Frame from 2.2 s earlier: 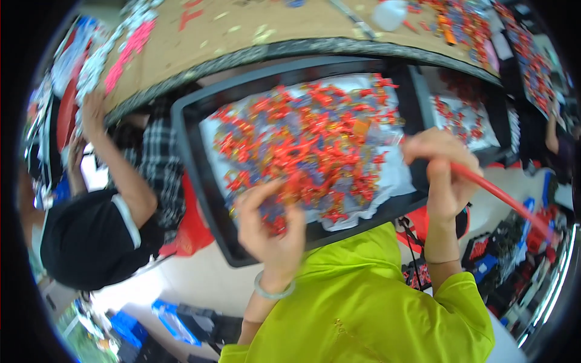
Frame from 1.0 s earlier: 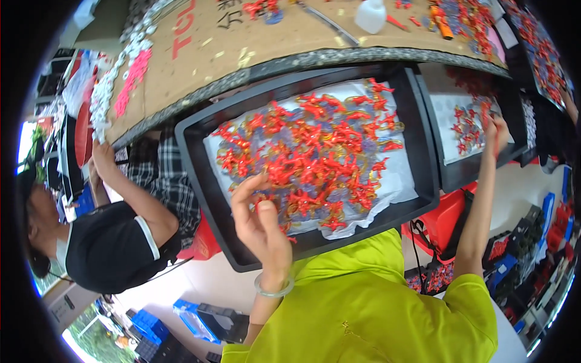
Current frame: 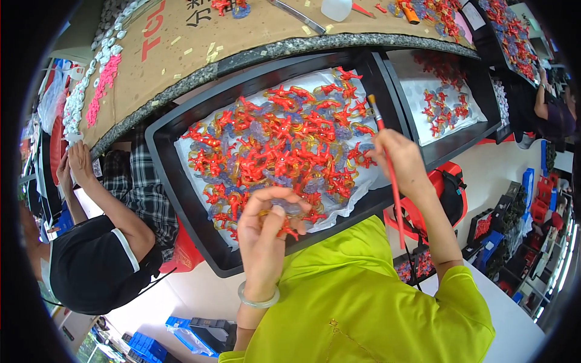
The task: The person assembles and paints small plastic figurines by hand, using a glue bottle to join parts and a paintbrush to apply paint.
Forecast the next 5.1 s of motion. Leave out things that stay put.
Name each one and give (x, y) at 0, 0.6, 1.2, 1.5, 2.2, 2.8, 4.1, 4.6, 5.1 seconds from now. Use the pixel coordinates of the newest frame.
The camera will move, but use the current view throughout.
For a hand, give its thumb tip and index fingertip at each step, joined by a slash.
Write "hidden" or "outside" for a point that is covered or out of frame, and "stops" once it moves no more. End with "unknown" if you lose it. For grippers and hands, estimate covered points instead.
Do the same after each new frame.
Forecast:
red-handled paintbrush: (389, 168) (415, 180) (348, 187) (346, 183) (350, 197) (372, 224) (381, 208) (403, 192) (339, 124)
red horse figurine with amber and blue base: (286, 213) (371, 155) (284, 204) (280, 194) (272, 187) (276, 185) (274, 188) (274, 167) (260, 137)
left hand: (279, 205)/(287, 193) (330, 218)/(308, 174) (276, 203)/(307, 200) (287, 208)/(286, 185) (279, 200)/(273, 176) (274, 204)/(270, 179) (285, 203)/(268, 187) (291, 189)/(259, 170) (279, 165)/(241, 142)
right hand: (378, 151)/(384, 147) (380, 163)/(396, 165) (308, 187)/(324, 182) (303, 183)/(319, 178) (316, 200)/(292, 172) (313, 239)/(306, 208) (316, 215)/(305, 196) (307, 209)/(304, 184) (280, 128)/(301, 118)

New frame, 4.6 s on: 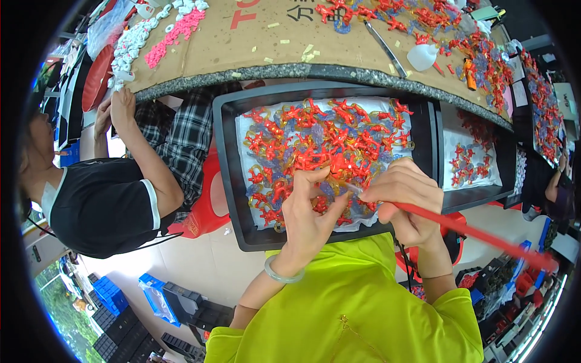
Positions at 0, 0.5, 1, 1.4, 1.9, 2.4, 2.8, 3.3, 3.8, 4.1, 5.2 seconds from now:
red-handled paintbrush: (440, 220) (406, 160) (407, 152) (452, 168) (453, 184) (456, 178) (457, 142) (456, 128) (452, 128) (396, 167) (398, 167)
red horse figurine with amber and blue base: (336, 172) (342, 147) (335, 148) (327, 149) (322, 156) (323, 156) (327, 157) (330, 156) (334, 161) (331, 153) (330, 154)
left hand: (343, 195)/(324, 171) (343, 173)/(326, 144) (335, 167)/(331, 145) (330, 168)/(321, 147) (329, 178)/(315, 155) (330, 183)/(316, 158) (329, 179)/(321, 162) (330, 174)/(322, 164) (338, 181)/(324, 167) (320, 165)/(324, 164) (333, 181)/(319, 159)
right hand: (376, 214)/(373, 195) (362, 146)/(382, 145) (372, 140)/(380, 136) (410, 164)/(392, 152) (366, 173)/(369, 164) (360, 169)/(366, 159) (366, 156)/(367, 153) (378, 151)/(373, 151) (392, 142)/(382, 143) (356, 149)/(363, 141) (349, 158)/(373, 147)

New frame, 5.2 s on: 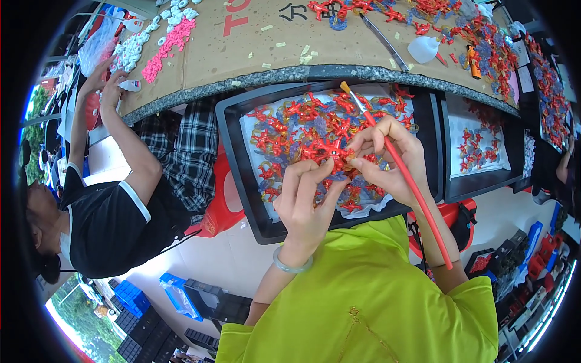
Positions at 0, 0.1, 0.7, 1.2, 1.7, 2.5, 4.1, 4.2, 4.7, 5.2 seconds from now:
red-handled paintbrush: (402, 170) (404, 169) (407, 169) (416, 159) (426, 169) (451, 167) (435, 207) (439, 199) (449, 161) (432, 157)
red horse figurine with amber and blue base: (336, 159) (335, 158) (335, 162) (352, 175) (356, 161) (337, 167) (327, 157) (330, 160) (338, 170) (343, 168)
left hand: (341, 182)/(326, 164) (341, 182)/(327, 168) (340, 183)/(329, 181) (350, 192)/(345, 195) (354, 189)/(351, 175) (342, 170)/(340, 149) (340, 171)/(345, 156) (344, 172)/(342, 154) (348, 180)/(341, 160) (348, 180)/(340, 160)
right hand: (354, 162)/(376, 152) (357, 161)/(380, 151) (359, 163)/(385, 153) (350, 161)/(384, 153) (367, 154)/(397, 153) (405, 171)/(389, 154) (360, 189)/(362, 172) (367, 181)/(369, 168) (381, 162)/(379, 159) (384, 143)/(380, 143)

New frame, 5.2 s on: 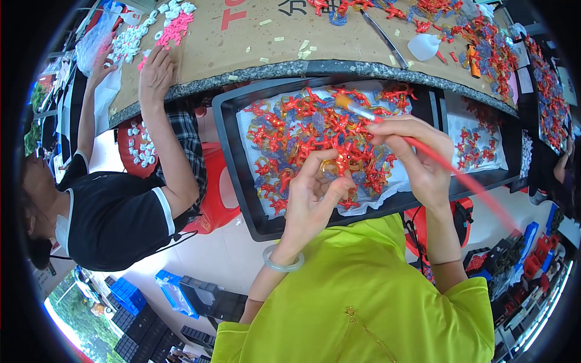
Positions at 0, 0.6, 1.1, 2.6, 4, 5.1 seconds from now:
red-handled paintbrush: (431, 154) (406, 173) (408, 165) (467, 162) (419, 160) (371, 150)
red horse figurine with amber and blue base: (340, 164) (332, 160) (332, 163) (336, 156) (357, 188) (335, 150)
left hand: (345, 176)/(337, 157) (325, 168)/(333, 159) (313, 167)/(335, 147) (351, 184)/(318, 133) (359, 202)/(358, 172) (343, 174)/(325, 131)
right hand: (382, 139)/(379, 140) (351, 160)/(379, 156) (359, 156)/(389, 152) (397, 158)/(390, 156) (364, 157)/(379, 150) (415, 49)/(426, 42)

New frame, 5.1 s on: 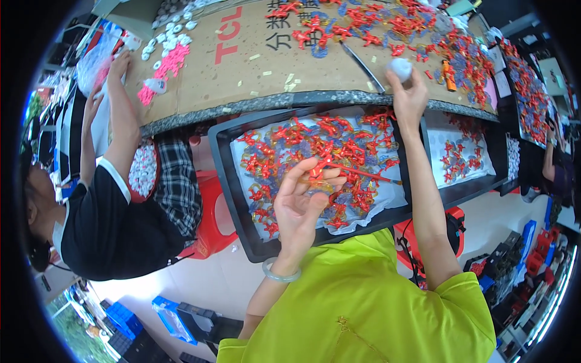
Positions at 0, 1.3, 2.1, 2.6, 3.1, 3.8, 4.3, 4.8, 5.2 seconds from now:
white glue bottle: (399, 69) (356, 194) (358, 194) (359, 193) (358, 192) (358, 193) (377, 189) (365, 68) (345, 62)
left hand: (326, 195)/(310, 158) (316, 195)/(305, 156) (315, 193)/(305, 156) unknown
right hand: (390, 74)/(401, 65) (358, 203)/(366, 176) (359, 203)/(366, 177) (358, 203)/(366, 176) (357, 200)/(365, 175) (361, 200)/(366, 176) (371, 200)/(383, 171) (356, 76)/(368, 60) (349, 128)/(345, 109)

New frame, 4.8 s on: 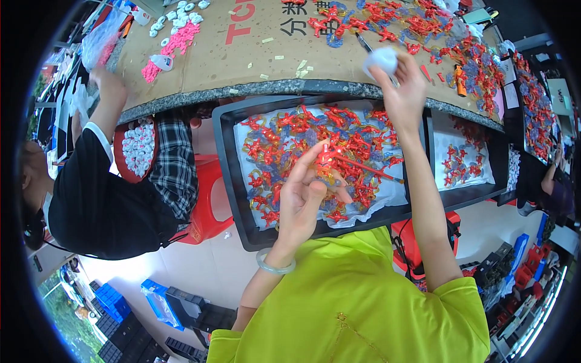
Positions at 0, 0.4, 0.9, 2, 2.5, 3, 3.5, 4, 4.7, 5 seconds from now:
red horse figurine with amber and blue base: (326, 165) (321, 169) (339, 173) (336, 183) (336, 189) (333, 190) (335, 194) (338, 200) stops
white glue bottle: (382, 62) (363, 53) stops
left hand: (322, 190)/(320, 145) (300, 182)/(310, 149) (314, 176)/(314, 156) (315, 179)/(314, 162) (341, 208)/(322, 156) (357, 216)/(329, 158) (353, 212)/(327, 164) (360, 211)/(334, 171) (356, 208)/(333, 171) unknown
right hand: (372, 69)/(385, 54) (361, 120)/(360, 100) (350, 175)/(348, 167) (353, 179)/(348, 170) (346, 197)/(349, 186) (355, 205)/(346, 192) (351, 196)/(339, 170) (347, 198)/(332, 175) (348, 195)/(334, 178) (350, 194)/(335, 179)

